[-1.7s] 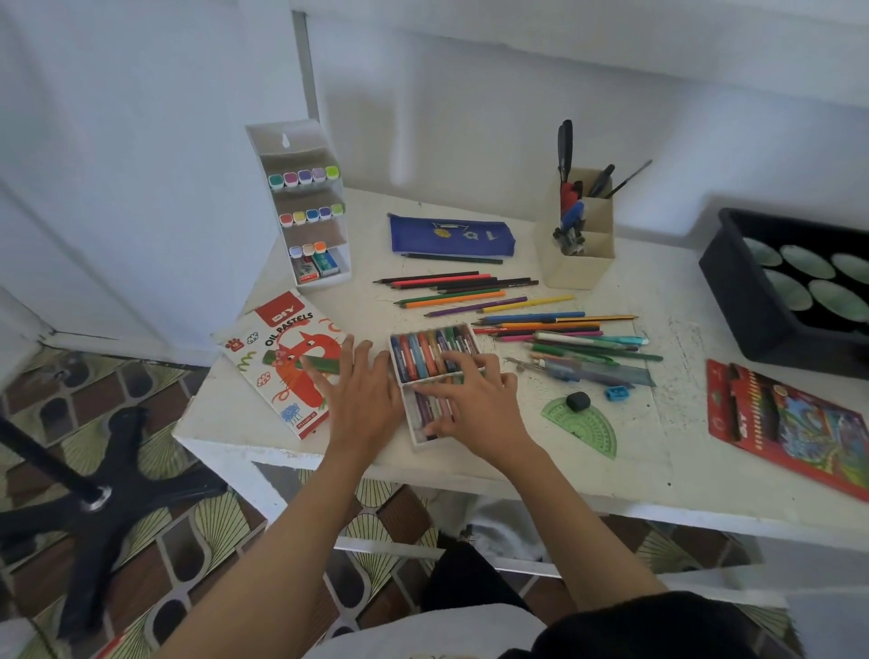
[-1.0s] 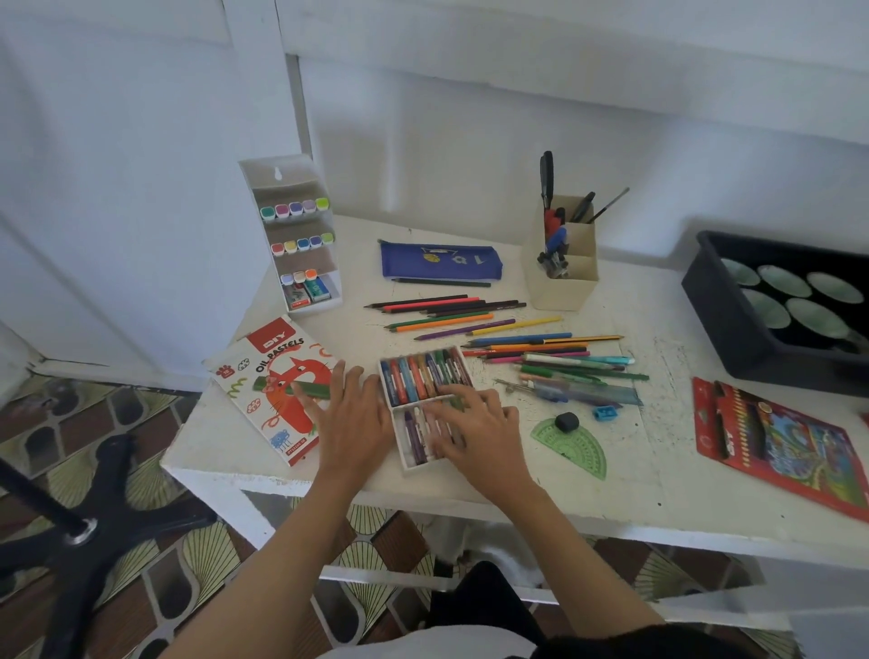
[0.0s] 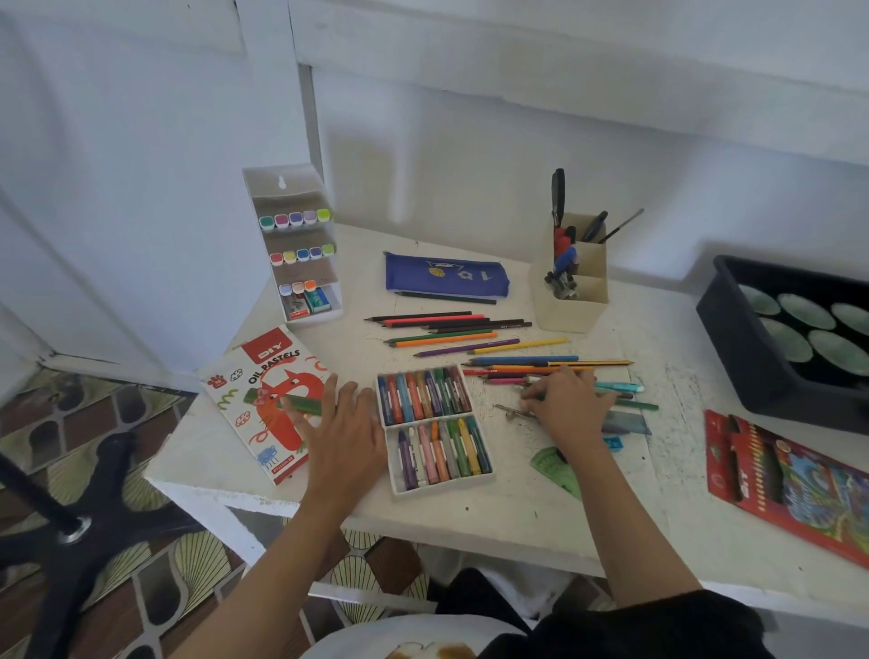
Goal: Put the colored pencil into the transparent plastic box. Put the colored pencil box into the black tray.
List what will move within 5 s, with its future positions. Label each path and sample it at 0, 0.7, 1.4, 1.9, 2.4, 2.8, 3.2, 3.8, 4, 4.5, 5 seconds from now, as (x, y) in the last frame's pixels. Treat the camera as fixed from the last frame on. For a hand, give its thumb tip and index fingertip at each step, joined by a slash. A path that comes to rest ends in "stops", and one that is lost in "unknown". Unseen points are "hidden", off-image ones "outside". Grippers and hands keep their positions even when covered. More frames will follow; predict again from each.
red and white oil pastels box: (270, 401) (270, 401) (270, 401) (270, 401) (270, 401) (270, 401) (272, 408) (403, 83) outside outside outside
left hand: (380, 414)/(368, 405) (377, 406)/(372, 399) (371, 414)/(372, 401) (354, 421)/(364, 401) (335, 418)/(350, 410) (239, 431)/(236, 400) (241, 417)/(215, 397) (336, 112)/(314, 38) outside outside outside
right hand: (526, 397)/(522, 388) (464, 405)/(464, 400) (390, 467)/(392, 426) (388, 472)/(392, 436) (401, 460)/(398, 438) (356, 400)/(349, 370) (293, 416)/(309, 361) (456, 98)/(502, 23) outside outside outside

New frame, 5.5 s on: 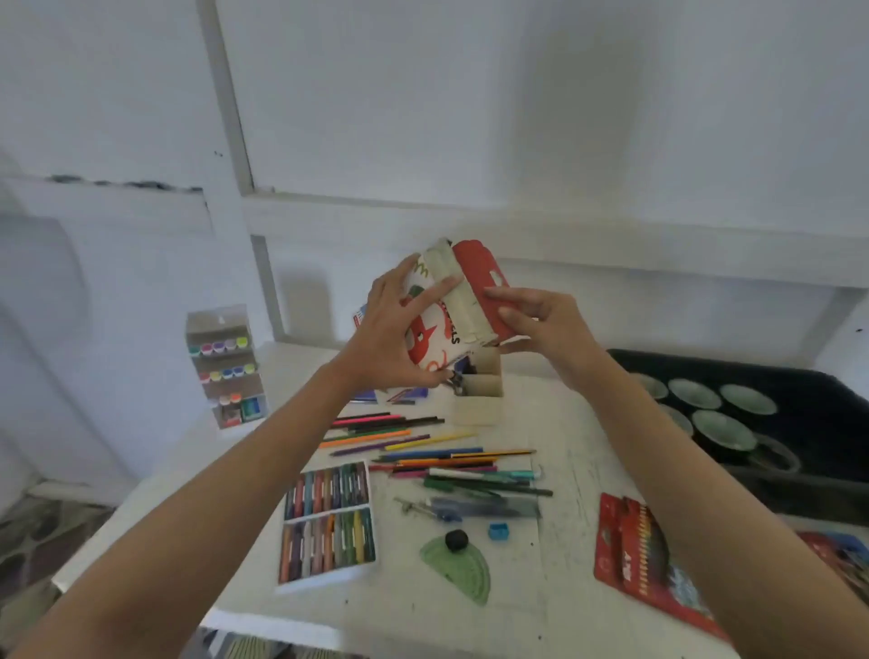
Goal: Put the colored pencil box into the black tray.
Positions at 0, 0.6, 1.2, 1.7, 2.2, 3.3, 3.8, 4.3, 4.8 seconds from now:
red and white oil pastels box: (434, 312) (235, 527) (121, 545) (110, 543) (140, 557) (166, 557) (202, 554) (232, 454) (238, 471)
white tray of oil pastels: (327, 522) (332, 529) (296, 538) (292, 529) (285, 539) (256, 539) (285, 528) (250, 410) hidden
left hand: (456, 366)/(451, 273) (261, 568)/(268, 468) (146, 591)/(178, 492) (123, 599)/(170, 501) (152, 618)/(214, 525) (181, 615)/(228, 518) (224, 597)/(259, 506) (278, 469)/(224, 410) (227, 452)/(216, 419)
right hand: (501, 313)/(487, 290) (399, 491)/(343, 504) (335, 560)/(252, 503) (296, 565)/(258, 480) (276, 575)/(255, 486) (218, 596)/(236, 474) (289, 517)/(305, 481) (233, 464)/(263, 404) (244, 468)/(254, 430)

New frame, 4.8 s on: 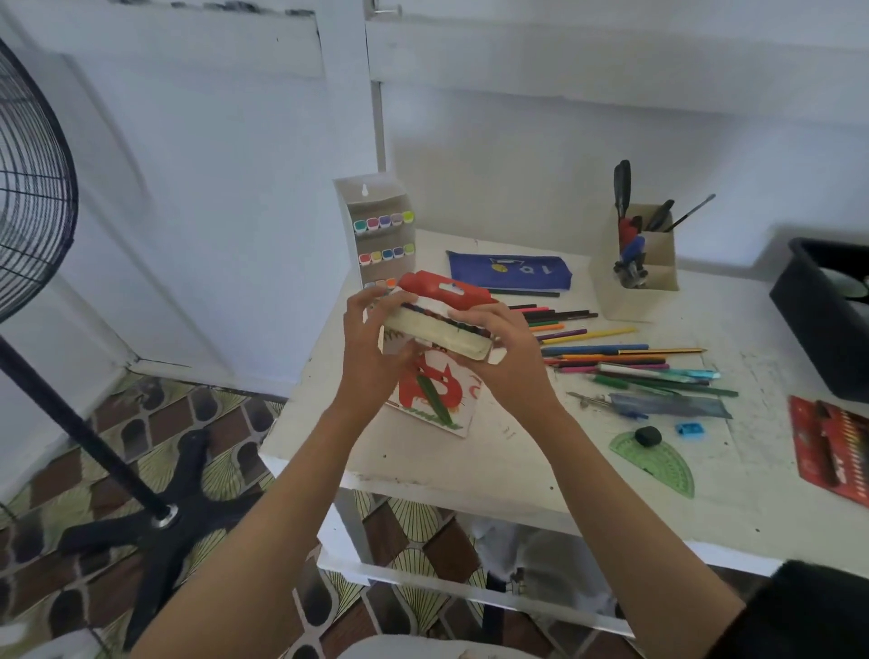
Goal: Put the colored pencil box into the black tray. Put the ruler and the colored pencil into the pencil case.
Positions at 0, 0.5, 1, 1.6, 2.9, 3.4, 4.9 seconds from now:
red and white oil pastels box: (437, 353) (431, 360) (430, 364) (441, 358) (374, 392) stops
blue mesh pencil case: (509, 270) (509, 270) (509, 270) (509, 270) (509, 270) (509, 270) (506, 238)
left hand: (425, 332)/(411, 297) (410, 311)/(396, 286) (389, 313)/(398, 316) (482, 388)/(426, 305) (503, 390)/(518, 385) (584, 394)/(583, 364) (458, 228)/(448, 203)
right hand: (447, 350)/(453, 310) (456, 333)/(464, 305) (456, 353)/(463, 327) (480, 331)/(486, 340) (589, 394)/(574, 386) (733, 404)/(716, 395) (545, 235)/(560, 217)

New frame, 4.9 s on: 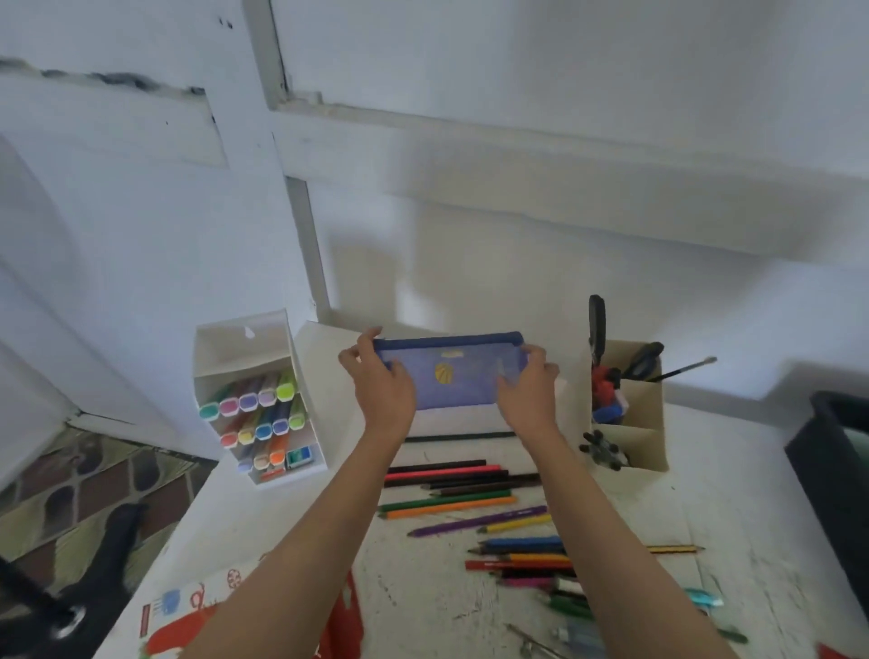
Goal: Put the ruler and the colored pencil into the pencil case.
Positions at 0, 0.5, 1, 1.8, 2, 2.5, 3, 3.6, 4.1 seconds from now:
blue mesh pencil case: (452, 370) (551, 215) (811, 136) (702, 26) (702, 72) (659, 243) (661, 148) (615, 245) (512, 349)
left hand: (387, 362)/(376, 328) (463, 175)/(494, 79) (678, 3)/outside (493, 33)/outside (568, 79)/(599, 12) (737, 191)/(705, 197) (664, 154)/(705, 169) (637, 223)/(628, 228) (432, 319)/(439, 317)
right hand: (499, 372)/(522, 346) (608, 197)/(618, 139) outside outside outside outside/(856, 14) (660, 230)/(685, 149) (635, 260)/(653, 197) (586, 366)/(592, 311)

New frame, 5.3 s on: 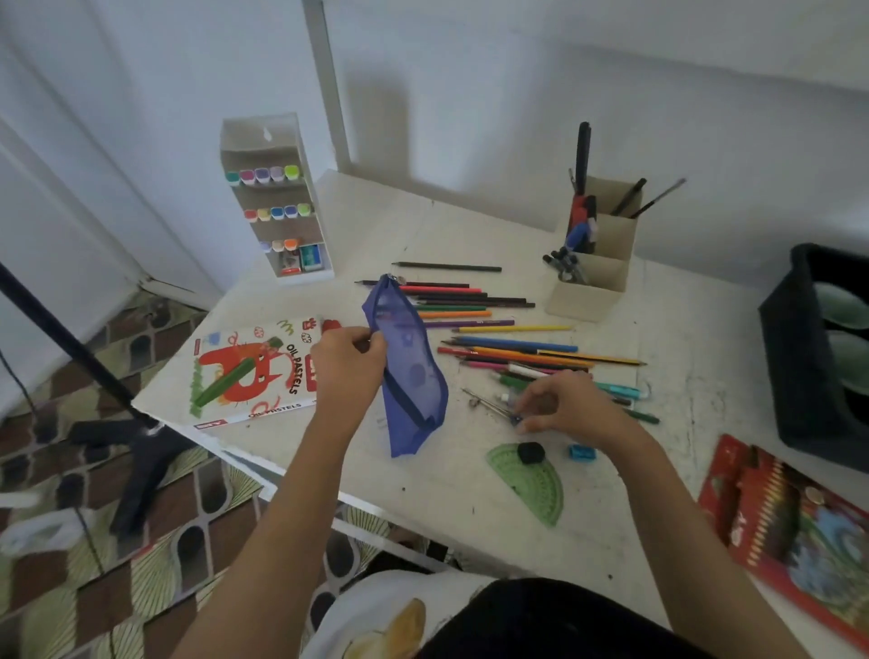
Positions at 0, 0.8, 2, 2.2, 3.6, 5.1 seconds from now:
blue mesh pencil case: (406, 367) (440, 425) (432, 427) (428, 428) (448, 453) (439, 447)
small black eraser: (531, 452) (435, 419) hidden hidden hidden hidden
green protractor: (530, 481) (530, 481) (557, 440) (495, 411) (456, 461) (451, 457)
left hand: (375, 329)/(382, 351) (400, 387)/(412, 401) (409, 381)/(405, 367) (409, 383)/(404, 366) (425, 405)/(425, 398) (394, 407)/(395, 398)
right hand: (514, 431)/(515, 420) (463, 407)/(455, 367) (568, 434)/(563, 449) (527, 404)/(511, 423) (609, 481)/(613, 455) (521, 414)/(520, 407)

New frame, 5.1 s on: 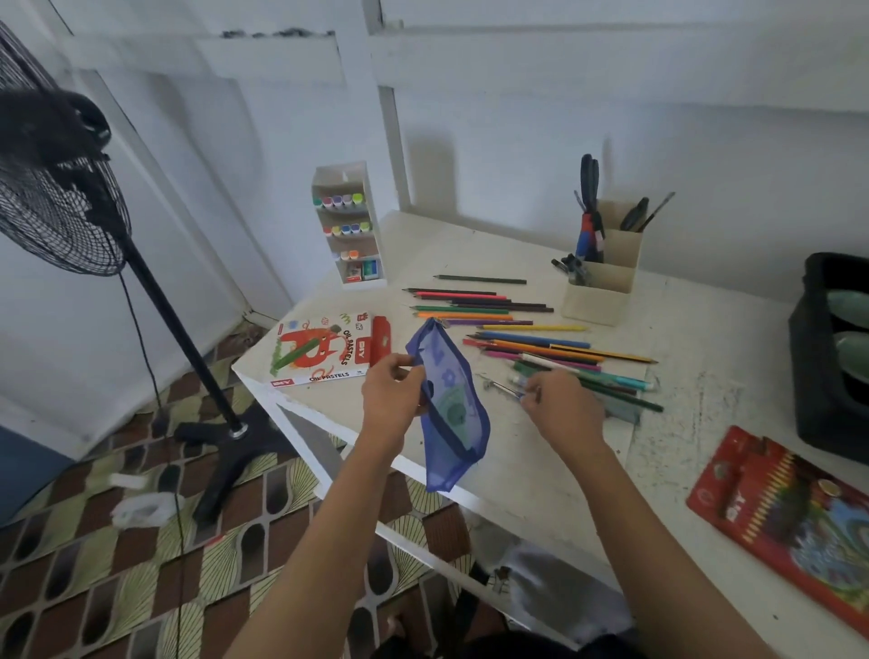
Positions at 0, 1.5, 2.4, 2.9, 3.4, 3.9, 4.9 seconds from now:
blue mesh pencil case: (449, 405) (470, 407) (477, 406) (469, 410) (430, 402) (462, 400) (445, 387)
green protractor: (458, 412) (477, 406) (487, 407) (478, 408) hidden hidden (450, 390)
translucent gray ruler: (611, 405) (581, 391) (529, 391) hidden hidden hidden hidden
light purple pen: (537, 387) (537, 387) (541, 395) (544, 399) (548, 397) (472, 353) hidden
left hand: (414, 367)/(417, 362) (438, 364)/(441, 357) (438, 364)/(439, 359) (426, 376)/(436, 365) (393, 396)/(401, 389) (432, 373)/(433, 367) (418, 351)/(423, 342)
right hand: (526, 390)/(527, 386) (610, 413)/(617, 389) (533, 389)/(529, 385) (577, 406)/(576, 387) (567, 416)/(570, 409) (483, 374)/(487, 369) (579, 391)/(583, 384)

